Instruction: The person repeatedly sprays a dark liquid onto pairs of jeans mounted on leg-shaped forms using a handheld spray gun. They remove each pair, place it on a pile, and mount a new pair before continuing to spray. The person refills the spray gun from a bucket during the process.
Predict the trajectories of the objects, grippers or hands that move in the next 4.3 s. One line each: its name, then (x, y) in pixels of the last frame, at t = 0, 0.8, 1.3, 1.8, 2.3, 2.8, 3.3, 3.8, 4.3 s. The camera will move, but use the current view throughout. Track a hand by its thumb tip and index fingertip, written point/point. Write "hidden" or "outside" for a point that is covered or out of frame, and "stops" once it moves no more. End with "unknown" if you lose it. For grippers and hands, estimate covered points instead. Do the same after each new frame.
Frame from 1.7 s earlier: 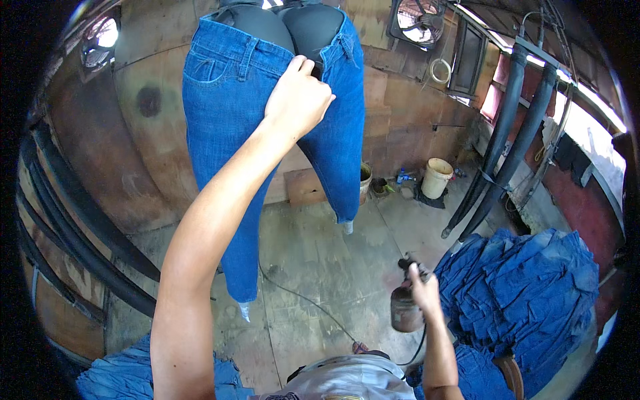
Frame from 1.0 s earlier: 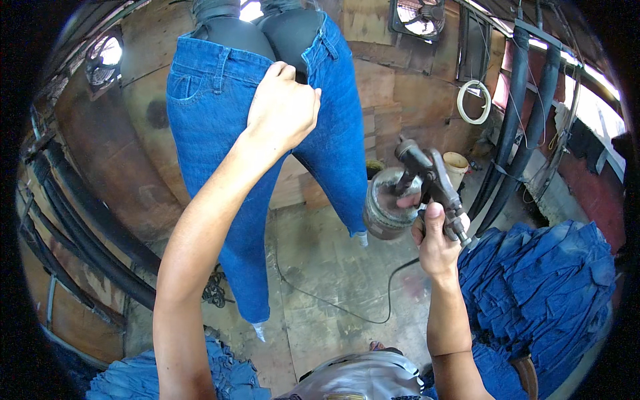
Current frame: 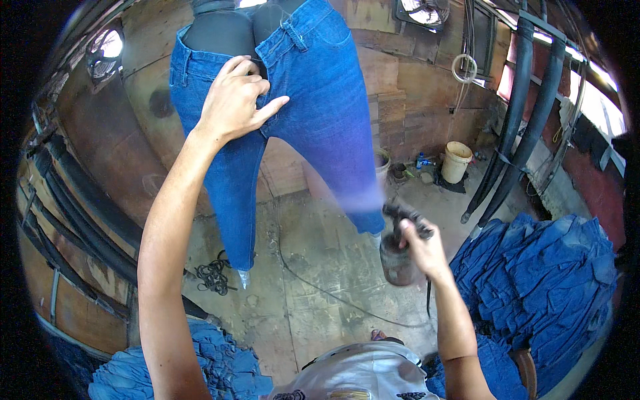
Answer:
metal spray gun with cup: (402, 245) (423, 257) (335, 245) (346, 288) (386, 211) (405, 253) (425, 258) (409, 215) (409, 266)
blue jeans with purple spray: (278, 125) (290, 121) (265, 132) (261, 140) (269, 145) (290, 148) (307, 143) (279, 117) (275, 123)
black inflatable two-leg form: (245, 28) (248, 21) (264, 17) (283, 17) (304, 11) outside outside outside outside
left hand: (283, 99)/(258, 95) (293, 97)/(262, 93) (209, 32)/(172, 13) (226, 44)/(199, 14) (246, 50)/(222, 12) (291, 27)/outside (325, 24)/outside (271, 9)/outside (271, 14)/outside
right hand: (401, 225)/(399, 213) (428, 234)/(424, 232) (348, 240)/(341, 229) (330, 269)/(333, 271) (407, 207)/(399, 173) (401, 240)/(390, 219) (424, 241)/(420, 243) (412, 207)/(412, 176) (410, 234)/(408, 237)

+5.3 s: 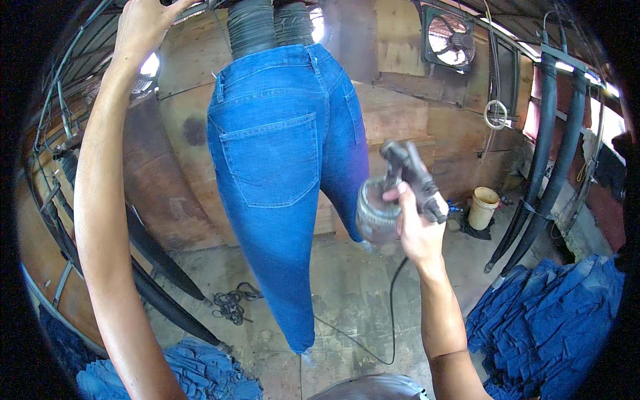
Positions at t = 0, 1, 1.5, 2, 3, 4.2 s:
metal spray gun with cup: (395, 192) (386, 286) (362, 303) (344, 319) (371, 250) (492, 219)
blue jeans with purple spray: (290, 175) (296, 190) (295, 196) (288, 204) (293, 178) (319, 167)
black inflatable two-leg form: (268, 28) (279, 32) (271, 26) (262, 33) (279, 34) (320, 24)
left hand: outside outside outside outside (186, 0)/(181, 5) (290, 10)/outside
right hand: (400, 190)/(407, 162) (399, 275)/(394, 276) (386, 306)/(404, 255) (343, 320)/(354, 277) (394, 237)/(386, 249) (499, 209)/(491, 208)

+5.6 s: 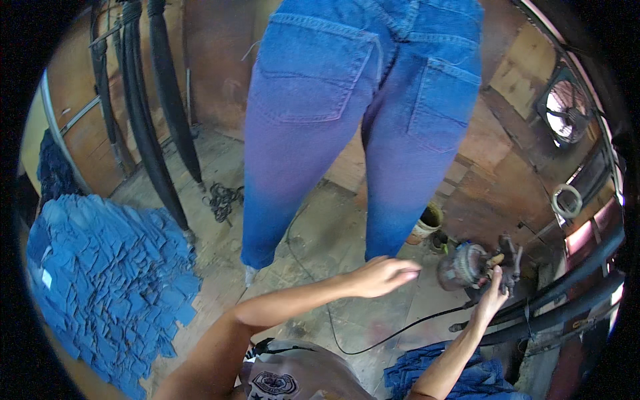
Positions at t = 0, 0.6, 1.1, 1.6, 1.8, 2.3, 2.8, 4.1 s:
metal spray gun with cup: (478, 267) (473, 248) (468, 234) stops
blue jeans with purple spray: (360, 115) (360, 115) (348, 120) (335, 117) (336, 133) (341, 127) (311, 165) (309, 241)
left hand: (405, 278)/(411, 268) (224, 371)/(222, 374) (248, 225)/(262, 228) (253, 233)/(256, 243) (253, 231)/(255, 240) (262, 220)/(264, 219) (249, 248)/(247, 246) (237, 263)/(240, 266)
right hand: (499, 268)/(496, 265) (429, 239)/(425, 232) (395, 234)/(390, 234) (345, 288)/(346, 290) (327, 304)/(324, 309) (354, 311)/(357, 312) (352, 304)/(354, 305) (350, 308)/(351, 310)

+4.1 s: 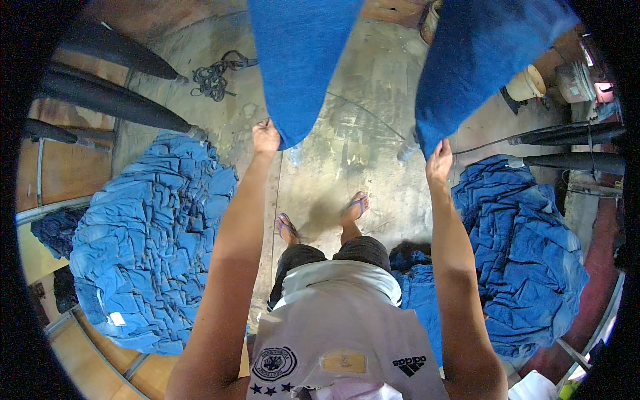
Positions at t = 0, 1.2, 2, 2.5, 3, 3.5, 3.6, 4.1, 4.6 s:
blue jeans with purple spray: (380, 50) (359, 177) (272, 233) (418, 306) (582, 349) (538, 290) stops
left hand: (271, 116)/(276, 118) (296, 204)/(296, 210) (227, 259)/(223, 252) (423, 224)/(418, 213) (619, 262)/(607, 279) (356, 265)/(348, 254) (358, 270)/(344, 260) (391, 284)/(377, 287) (336, 266)/(324, 267)
right hand: (440, 139)/(438, 140) (359, 210)/(364, 213) (311, 279)/(319, 276) (468, 303)/(453, 299) unknown

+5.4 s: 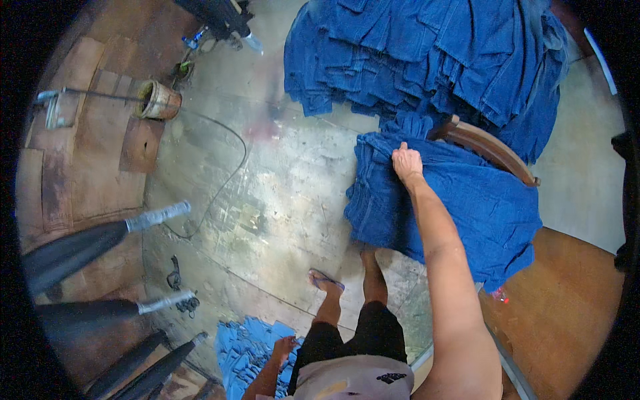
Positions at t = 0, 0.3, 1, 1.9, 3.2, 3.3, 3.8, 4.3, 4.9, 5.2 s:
plain blue jeans: (440, 205) (442, 207) (440, 201) (406, 281) (258, 263) (252, 249) (164, 277) (132, 258) (244, 220) (238, 237)
left hand: (295, 341)/(296, 338) (281, 322)/(285, 320) (307, 383)/(307, 377) (265, 303)/(272, 298) (239, 302)/(247, 305) (219, 298)/(231, 297) (134, 297)/(137, 296) (117, 266)/(118, 262) (213, 224)/(222, 224) (254, 274)/(263, 272)
right hand: (397, 157)/(398, 152) (396, 200)/(401, 200) (389, 161)/(390, 146) (283, 344)/(270, 335) (268, 229)/(271, 214) (254, 210)/(255, 199) (148, 215)/(152, 205) (135, 262)/(137, 255) (234, 161)/(236, 161) (217, 208)/(220, 205)

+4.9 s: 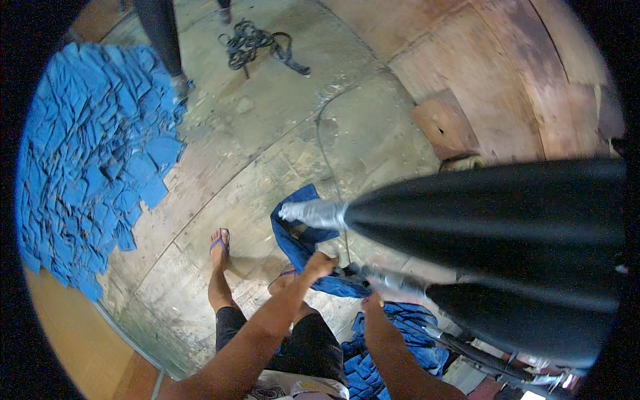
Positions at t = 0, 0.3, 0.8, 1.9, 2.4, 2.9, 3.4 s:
plain blue jeans: (310, 250) (292, 228) (272, 207) (577, 200) (612, 260) hidden hidden
left hand: (335, 261)/(329, 268) (247, 244)/(246, 254) (215, 160)/(202, 177) unknown
right hand: (371, 288)/(370, 291) (343, 250)/(343, 253) (378, 260)/(369, 265) (617, 226)/(608, 225) unknown

